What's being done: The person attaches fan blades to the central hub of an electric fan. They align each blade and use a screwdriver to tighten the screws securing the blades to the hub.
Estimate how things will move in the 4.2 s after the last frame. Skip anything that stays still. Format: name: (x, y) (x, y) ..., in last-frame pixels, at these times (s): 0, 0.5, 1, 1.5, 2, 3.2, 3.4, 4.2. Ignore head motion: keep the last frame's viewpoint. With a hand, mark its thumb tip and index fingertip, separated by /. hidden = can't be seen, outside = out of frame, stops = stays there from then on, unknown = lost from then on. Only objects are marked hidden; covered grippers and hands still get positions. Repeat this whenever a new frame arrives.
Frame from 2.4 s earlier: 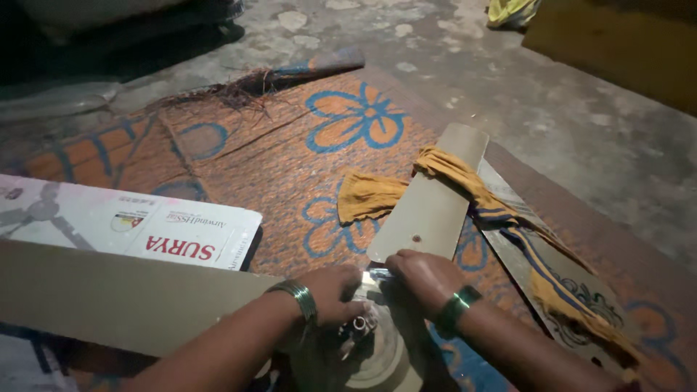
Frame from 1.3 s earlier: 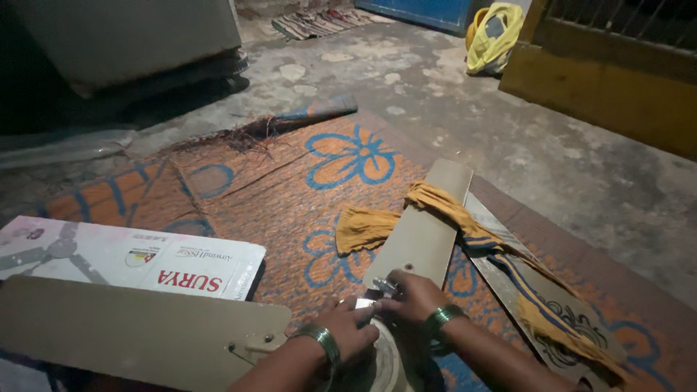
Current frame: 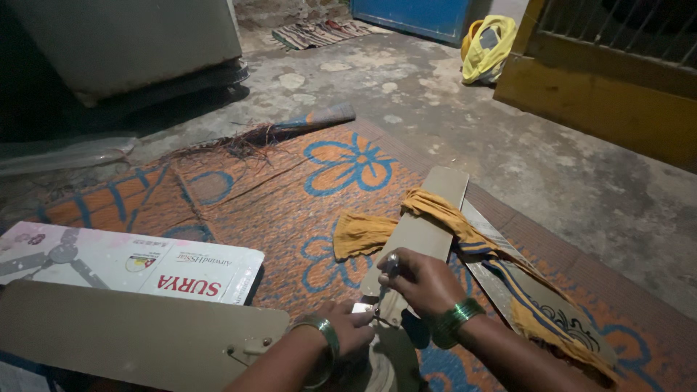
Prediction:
screwdriver: (386, 283) (380, 291) (380, 300) (380, 300) (379, 303) (380, 301) stops
left hand: (363, 345)/(369, 336) (371, 336)/(369, 325) (364, 330)/(361, 317) (362, 332)/(348, 312) (364, 332)/(359, 315) (371, 329)/(369, 322) stops
right hand: (384, 279)/(384, 268) (384, 286)/(380, 267) (376, 292)/(383, 281) (384, 289)/(384, 283) (384, 294)/(374, 283) (382, 286)/(386, 277) (382, 284)/(391, 277) (380, 289)/(390, 282)

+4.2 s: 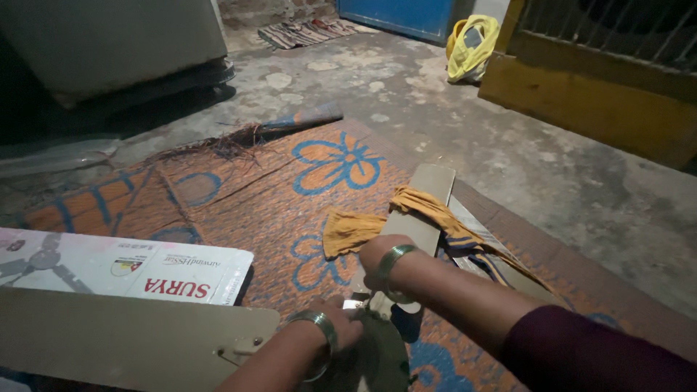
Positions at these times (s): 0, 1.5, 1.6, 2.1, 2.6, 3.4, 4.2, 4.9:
right hand: (369, 286)/(379, 279) (372, 298)/(376, 287) (381, 296)/(377, 284) (379, 289)/(381, 286) (383, 315)/(370, 289) (379, 313)/(372, 294) (391, 284)/(387, 283) (390, 294)/(384, 293)

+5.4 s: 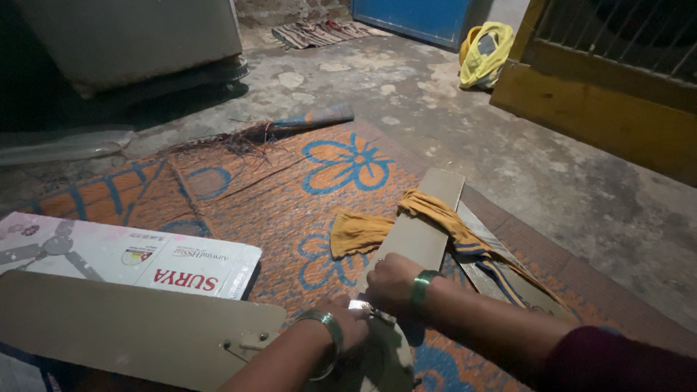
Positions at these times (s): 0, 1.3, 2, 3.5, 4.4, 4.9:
left hand: (363, 325)/(366, 314) (363, 325)/(357, 319) (360, 325)/(357, 318) (359, 334)/(359, 331) (362, 322)/(362, 314) (361, 321)/(365, 309)
right hand: (378, 304)/(384, 300) (380, 301)/(386, 290) (378, 300)/(381, 294) (393, 310)/(376, 287) (384, 296)/(389, 288) (393, 316)/(379, 301)

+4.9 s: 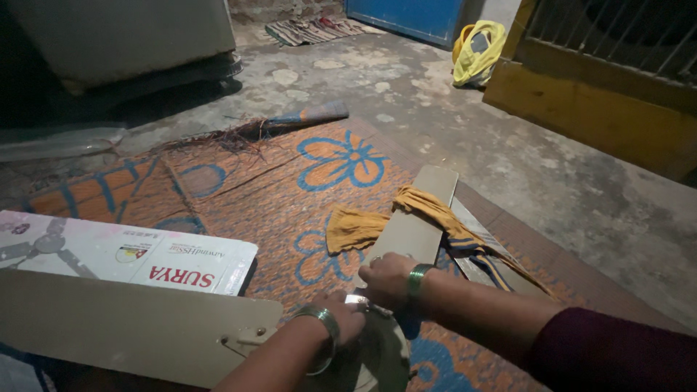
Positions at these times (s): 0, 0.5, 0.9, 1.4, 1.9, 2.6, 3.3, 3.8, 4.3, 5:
left hand: (360, 317)/(364, 306) (360, 321)/(361, 314) (364, 319)/(361, 309) (363, 320)/(366, 312) (364, 320)/(364, 313) (359, 324)/(361, 319) (358, 321)/(359, 312) (359, 320)/(359, 312) (357, 324)/(352, 319) (358, 323)/(355, 318)
right hand: (391, 312)/(378, 298) (382, 300)/(373, 297) (397, 298)/(390, 291) (392, 293)/(382, 290) (396, 298)/(372, 293) (378, 293)/(388, 284) (379, 303)/(387, 292) (388, 301)/(386, 292) (375, 295)/(381, 287) (385, 306)/(386, 297)

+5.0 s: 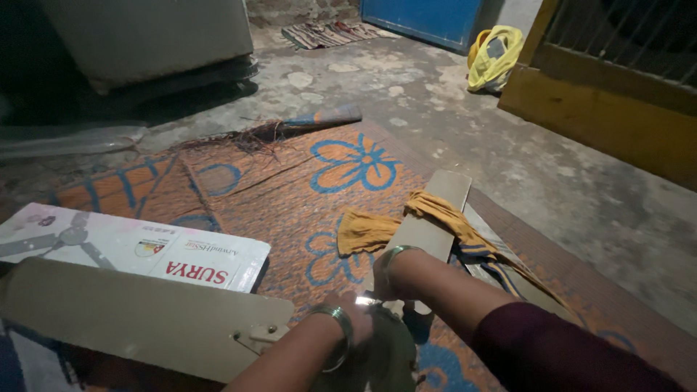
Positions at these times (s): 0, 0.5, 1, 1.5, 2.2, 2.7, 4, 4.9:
right hand: (396, 308)/(396, 299) (390, 306)/(390, 303) (372, 295)/(394, 291) (397, 312)/(397, 300) (383, 305)/(393, 299) (396, 303)/(387, 300) (401, 299)/(409, 297) (385, 299)/(395, 295)

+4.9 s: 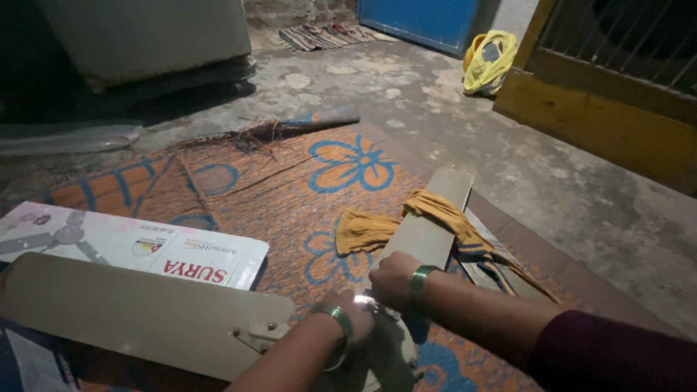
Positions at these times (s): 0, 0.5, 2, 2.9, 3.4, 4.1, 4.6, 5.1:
left hand: (365, 314)/(363, 307) (355, 329)/(353, 324) (364, 313)/(364, 306) (358, 324)/(355, 322) (364, 319)/(364, 320) (364, 314)/(361, 311) (357, 325)/(358, 322) (354, 326)/(356, 323)
right hand: (381, 298)/(390, 294) (379, 301)/(383, 292) (381, 294)/(387, 291) (368, 300)/(378, 283) (394, 293)/(398, 294) (392, 298)/(392, 293) (386, 309)/(380, 297) (371, 298)/(378, 288)

